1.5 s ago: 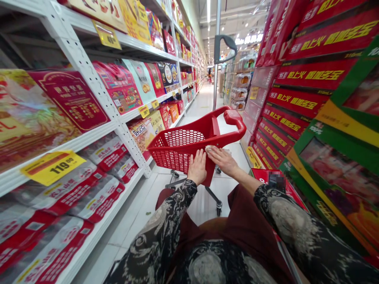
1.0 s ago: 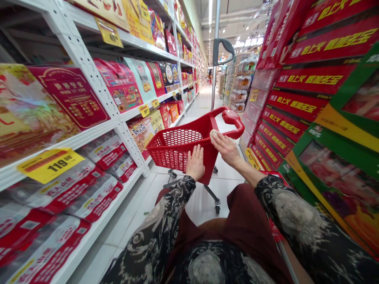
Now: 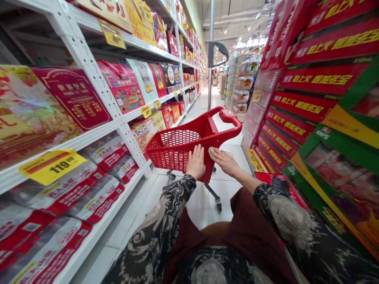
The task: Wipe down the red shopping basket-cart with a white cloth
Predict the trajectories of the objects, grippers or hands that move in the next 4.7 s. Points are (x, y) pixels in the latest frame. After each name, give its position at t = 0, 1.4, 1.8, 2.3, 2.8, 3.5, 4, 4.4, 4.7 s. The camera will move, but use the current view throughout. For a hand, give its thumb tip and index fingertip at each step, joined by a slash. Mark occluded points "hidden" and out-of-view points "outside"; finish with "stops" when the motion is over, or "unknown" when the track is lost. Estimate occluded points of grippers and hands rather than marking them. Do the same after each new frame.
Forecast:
red shopping basket-cart: (191, 144) (193, 144) (194, 144) (199, 146) (203, 147) (205, 148) stops
white cloth: (211, 150) (237, 119) (212, 134) (219, 135) (233, 134) (228, 137) (232, 134) (214, 145) (219, 146)
left hand: (201, 164)/(203, 147) (199, 156)/(196, 142) (203, 159)/(199, 144) (208, 160)/(205, 146) (211, 164)/(208, 149) (213, 164)/(212, 150) (213, 165)/(213, 152) (211, 160)/(211, 146) (217, 150)/(219, 138)
right hand: (217, 159)/(209, 157) (236, 127)/(234, 116) (212, 142)/(207, 137) (218, 140)/(215, 136) (234, 139)/(230, 131) (227, 143)/(224, 136) (233, 140)/(230, 132) (215, 153)/(213, 140) (220, 150)/(219, 136)

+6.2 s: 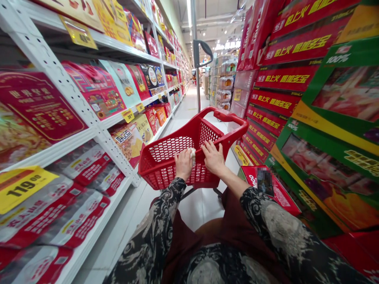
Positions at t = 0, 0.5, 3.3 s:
white cloth: (192, 155) (177, 162) (164, 167)
left hand: (190, 157)/(191, 151) (175, 164)/(176, 157) (163, 166)/(163, 161)

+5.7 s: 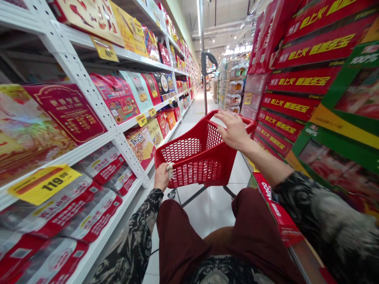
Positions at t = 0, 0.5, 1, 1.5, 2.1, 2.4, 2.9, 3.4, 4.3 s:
white cloth: (170, 169) (192, 158) (179, 161) (208, 168) (235, 142) (224, 161) (210, 162) (196, 157) (183, 171)
left hand: (167, 169)/(170, 165) (190, 161)/(191, 154) (177, 164)/(179, 158) (204, 163)/(205, 159) (201, 170)/(199, 160) (205, 179)/(204, 167) unknown
right hand: (216, 130)/(215, 123) (224, 146)/(223, 140) (225, 150)/(223, 140) (208, 167)/(207, 157) (237, 150)/(234, 141) (229, 167)/(221, 161) (215, 169)/(209, 165) (200, 164)/(195, 160) (188, 174)/(183, 173)

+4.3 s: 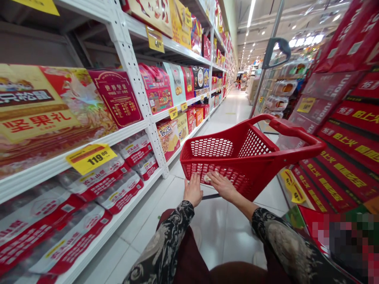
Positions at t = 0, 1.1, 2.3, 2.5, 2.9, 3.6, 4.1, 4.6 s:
red shopping basket-cart: (240, 160) (238, 158) (237, 156) (237, 155) (236, 155) (235, 153) (234, 155) (235, 157)
white cloth: (208, 177) (187, 161) (219, 166) (223, 174) (261, 158) (280, 149) (265, 151) (238, 171)
left hand: (200, 190)/(199, 175) (191, 184)/(189, 169) (213, 179)/(212, 164) (217, 183)/(218, 168) (229, 184)/(229, 168) (244, 183)/(246, 166) (238, 182)/(239, 165) (226, 182)/(226, 166)
right hand: (213, 183)/(207, 179) (192, 167)/(187, 163) (227, 172)/(221, 169) (228, 181)/(224, 178) (267, 170)/(263, 159) (281, 162)/(279, 149) (265, 165)/(261, 152) (240, 179)/(233, 175)

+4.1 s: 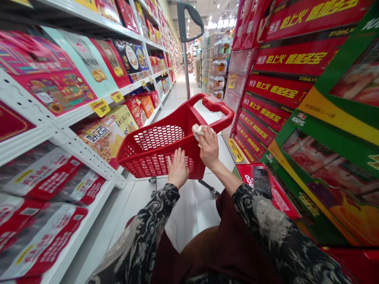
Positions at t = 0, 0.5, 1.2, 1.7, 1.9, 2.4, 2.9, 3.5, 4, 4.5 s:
red shopping basket-cart: (175, 143) (178, 144) (180, 142) (182, 142) (183, 142) (184, 143) (185, 143) (183, 142) (183, 141) (180, 140)
white cloth: (198, 132) (184, 157) (164, 160) (158, 163) (154, 168) (149, 170) (124, 165) (134, 160) (149, 164) (168, 171)
left hand: (185, 167)/(183, 151) (175, 171)/(172, 156) (162, 177)/(159, 161) (155, 179)/(151, 163) (151, 180)/(147, 165) (142, 183)/(137, 168) (129, 184)/(121, 170) (134, 179)/(128, 164) (144, 177)/(139, 163) (159, 176)/(156, 160)
right hand: (201, 144)/(195, 133) (187, 164)/(182, 161) (171, 167)/(164, 164) (165, 170)/(159, 168) (160, 172)/(153, 169) (152, 175)/(145, 172) (128, 172)/(122, 168) (142, 165)/(135, 162) (156, 170)/(150, 168) (173, 174)/(167, 173)

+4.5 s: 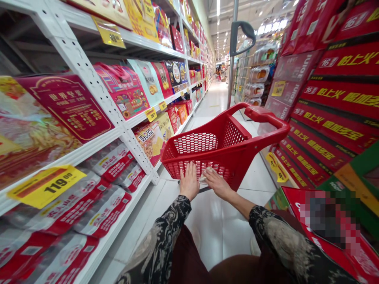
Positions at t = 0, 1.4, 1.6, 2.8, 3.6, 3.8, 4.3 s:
white cloth: (203, 177) (243, 143) (246, 139) (230, 147) (223, 162) (228, 161) (224, 165)
left hand: (196, 181)/(194, 165) (204, 170)/(200, 155) (210, 171)/(205, 155) (207, 177)/(202, 161) (213, 185)/(211, 167) (210, 186)/(210, 167) (213, 189)/(215, 169)
right hand: (208, 182)/(202, 180) (248, 157)/(240, 148) (251, 149)/(244, 139) (236, 154)/(229, 147) (228, 167)/(220, 162) (232, 168)/(224, 162) (228, 172)/(222, 163)

